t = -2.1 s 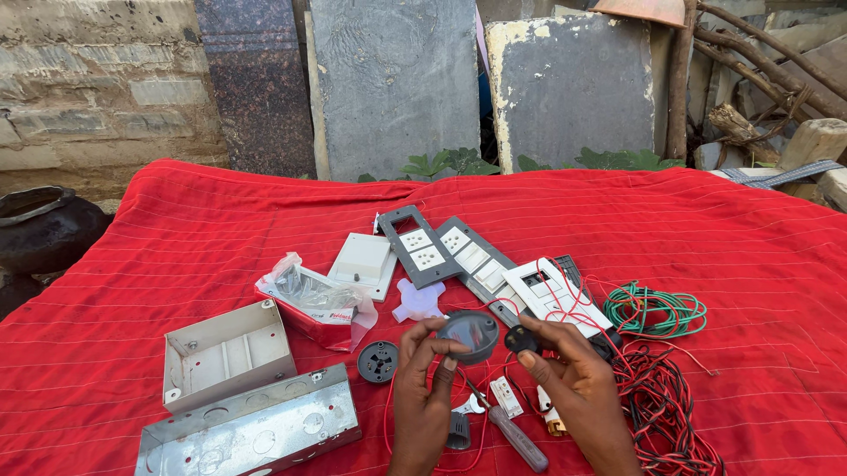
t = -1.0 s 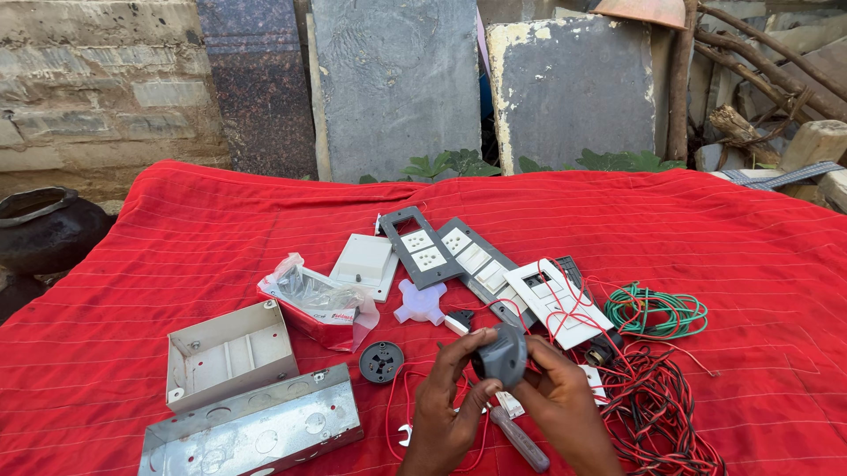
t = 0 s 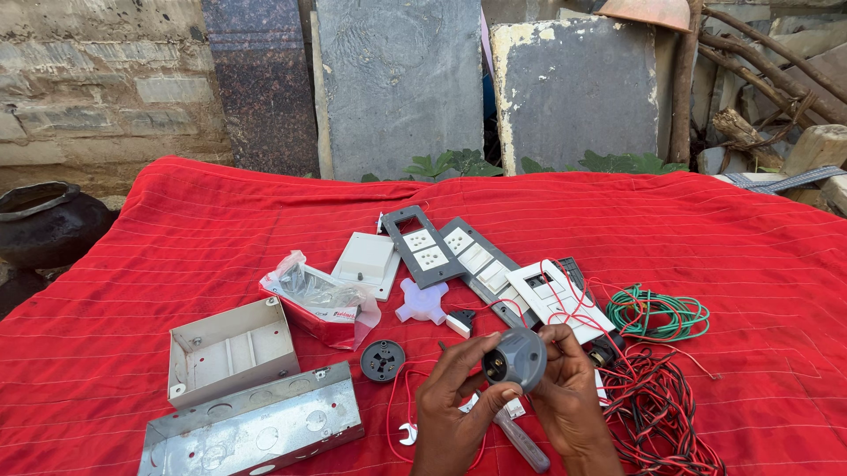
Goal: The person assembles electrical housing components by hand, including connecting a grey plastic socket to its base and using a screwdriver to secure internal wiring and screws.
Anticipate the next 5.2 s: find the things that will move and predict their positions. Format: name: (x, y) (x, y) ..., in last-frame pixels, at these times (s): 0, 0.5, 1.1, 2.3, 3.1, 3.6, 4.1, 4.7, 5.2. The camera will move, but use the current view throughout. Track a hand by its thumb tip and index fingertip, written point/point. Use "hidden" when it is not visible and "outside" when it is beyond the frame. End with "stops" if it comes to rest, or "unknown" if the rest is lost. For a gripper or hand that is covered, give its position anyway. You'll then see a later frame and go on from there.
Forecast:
grey round lamp holder base: (519, 358) (507, 360) (504, 359) (487, 344) (477, 341) (488, 360) (465, 339) (473, 341) (476, 343)
black lamp socket core: (496, 365) (492, 368) (494, 371) (496, 352) (513, 347) (518, 339) (530, 343) (506, 352) (504, 354)
left hand: (518, 389)/(495, 338) (522, 396)/(491, 339) (527, 397)/(492, 337) (458, 348)/(477, 329) (444, 348)/(456, 326) (471, 367)/(473, 336) (438, 340)/(451, 352) (453, 345)/(462, 349) (458, 348)/(474, 350)
right hand: (527, 374)/(542, 341) (522, 368)/(516, 345) (521, 377)/(507, 353) (499, 375)/(502, 340) (523, 367)/(525, 329) (529, 354)/(530, 324) (537, 357)/(541, 325) (502, 370)/(504, 341) (493, 371)/(510, 334)

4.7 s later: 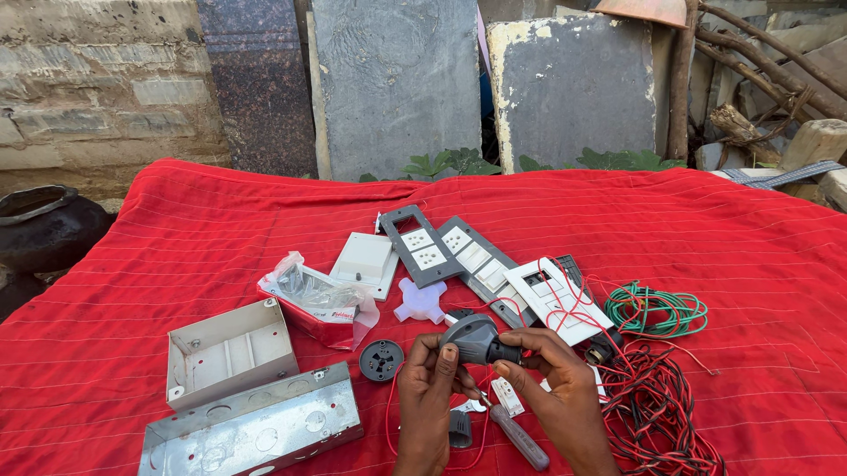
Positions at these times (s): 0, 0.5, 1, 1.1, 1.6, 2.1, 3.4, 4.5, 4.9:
grey round lamp holder base: (470, 340) (473, 341) (474, 341) (471, 342) (476, 353) (487, 350) (479, 357) (432, 338) (429, 336)
black lamp socket core: (503, 350) (501, 352) (497, 350) (495, 350) (485, 348) (490, 343) (488, 356) (432, 333) (429, 331)
left hand: (450, 344)/(459, 348) (455, 347)/(472, 348) (446, 343)/(465, 320) (446, 343)/(463, 318) (440, 343)/(463, 333) (460, 347)/(474, 329) (466, 363)/(473, 326) (399, 343)/(422, 342) (393, 340)/(420, 335)
right hand: (499, 368)/(501, 339) (490, 369)/(507, 332) (493, 369)/(505, 337) (494, 372)/(502, 338) (484, 376)/(502, 317) (495, 371)/(503, 328) (490, 373)/(507, 334) (451, 445)/(455, 422) (505, 400)/(498, 390)

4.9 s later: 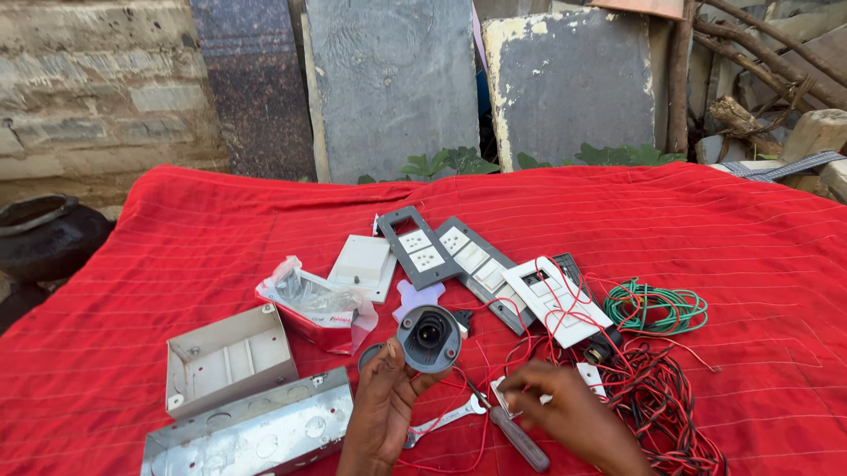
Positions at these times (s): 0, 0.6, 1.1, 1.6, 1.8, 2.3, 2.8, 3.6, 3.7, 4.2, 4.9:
grey round lamp holder base: (429, 338) (438, 339) (438, 339) (470, 351) (472, 348) (482, 361) (475, 359) (465, 357) stops
black lamp socket core: (429, 333) (440, 333) (437, 333) (472, 347) (473, 349) (477, 353) (482, 358) (472, 355) stops
grey threaded lamp holder collar: hidden hidden hidden (492, 353) (484, 356) (493, 367) (484, 359) (473, 357) stops
left hand: (393, 343)/(420, 337) (400, 340)/(432, 340) (409, 346)/(426, 324) (461, 366)/(453, 325) (464, 365)/(455, 325) (465, 369)/(468, 338) (462, 358)/(463, 338) (451, 354)/(454, 336) (453, 354)/(456, 337) (457, 356)/(456, 339) (443, 350)/(453, 344)
right hand: (506, 401)/(499, 392) outside outside (489, 380)/(500, 340) (482, 386)/(491, 349) (476, 392)/(490, 344) (483, 382)/(493, 332) (477, 386)/(473, 337) (474, 381)/(484, 339) stops

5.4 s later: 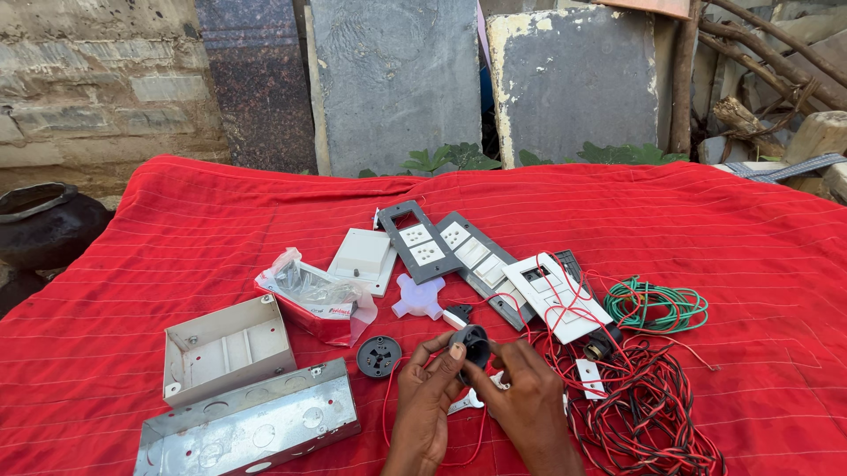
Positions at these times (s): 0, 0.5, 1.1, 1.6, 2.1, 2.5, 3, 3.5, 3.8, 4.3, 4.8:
grey round lamp holder base: (467, 349) (464, 346) (472, 342) (480, 347) (484, 358) (483, 360) (461, 353) (467, 359) (458, 353) (462, 357) (467, 354)
black lamp socket core: hidden hidden (455, 320) (463, 321) (458, 348) (456, 346) hidden hidden hidden hidden hidden
left hand: (456, 350)/(454, 338) (457, 346)/(453, 332) (484, 367)/(458, 320) (459, 361)/(448, 324) (478, 368)/(466, 332) (469, 367)/(461, 335) (433, 340)/(456, 338) (443, 350)/(452, 333) (432, 344)/(444, 330) (432, 342)/(452, 334) (453, 350)/(451, 333)
right hand: (470, 367)/(491, 345) (470, 369)/(485, 330) (482, 361)/(489, 330) (493, 364)/(485, 338) (487, 374)/(487, 338) (502, 361)/(484, 358) (473, 385)/(481, 331) (487, 370)/(499, 352) (476, 381)/(486, 329) (472, 385)/(489, 329) (474, 375)/(490, 326)

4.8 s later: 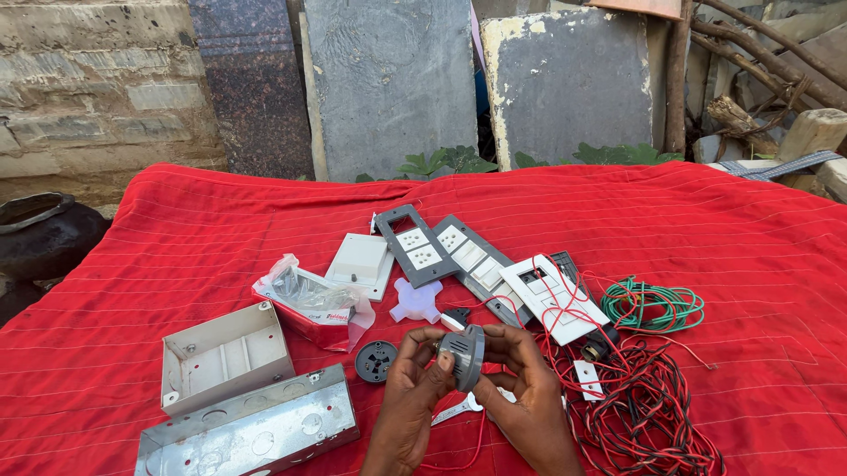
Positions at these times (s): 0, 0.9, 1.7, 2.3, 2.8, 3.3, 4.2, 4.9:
grey round lamp holder base: (462, 356) (431, 345) (457, 358) (456, 359) (457, 355) (472, 348) (487, 351) (503, 355)
black lamp socket core: hidden (432, 343) hidden hidden hidden hidden (471, 339) (499, 355)
grey threaded lamp holder collar: (456, 353) (433, 343) (470, 361) (471, 363) (472, 360) hidden hidden hidden
left hand: (448, 352)/(446, 335) (405, 338)/(436, 326) (450, 346)/(463, 333) (453, 348)/(460, 335) (455, 354)/(456, 331) (479, 378)/(460, 322) (501, 382)/(460, 327) (478, 363)/(475, 334)
right hand: (469, 377)/(485, 327) (487, 367)/(501, 327) (466, 387)/(480, 340) (463, 387)/(478, 341) (469, 388)/(472, 335) (479, 387)/(493, 338) (516, 351)/(496, 342) (529, 347)/(505, 342)

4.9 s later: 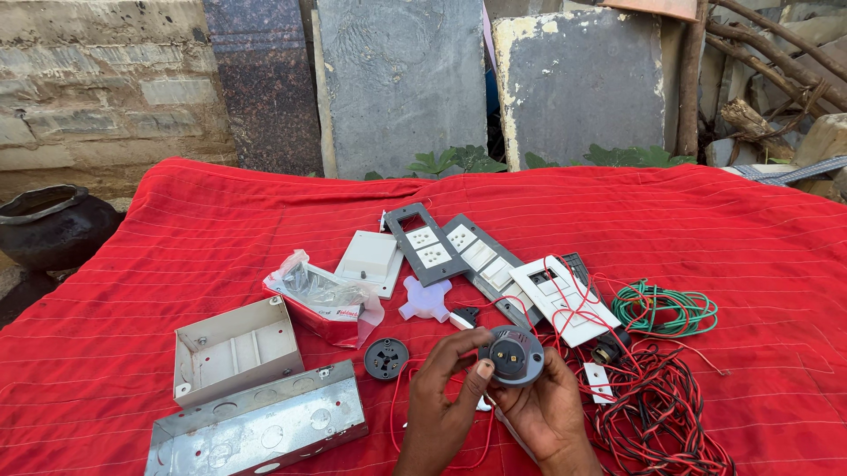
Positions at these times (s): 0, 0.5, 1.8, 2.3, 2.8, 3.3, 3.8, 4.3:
grey round lamp holder base: (512, 356) (510, 359) (478, 341) (475, 350) (477, 352) (463, 347) (480, 370) (480, 361)
black lamp socket core: (508, 356) (505, 372) (486, 343) (484, 349) (482, 354) (467, 349) (483, 371) (484, 363)
grey threaded lamp holder collar: hidden hidden (490, 343) (482, 358) (484, 355) (467, 350) (485, 371) (485, 363)
left hand: (488, 363)/(485, 335) (497, 372)/(480, 338) (461, 352)/(468, 320) (455, 350)/(468, 326) (454, 351)/(470, 332) (439, 347)/(456, 332) (463, 363)/(481, 358) (460, 350)/(480, 349)
right hand: (538, 349)/(513, 343) (539, 352)/(513, 348) (503, 376)/(510, 323) (483, 388)/(488, 335) (481, 387)/(500, 327) (473, 385)/(489, 338) (491, 393)/(492, 357) (479, 380)/(499, 359)

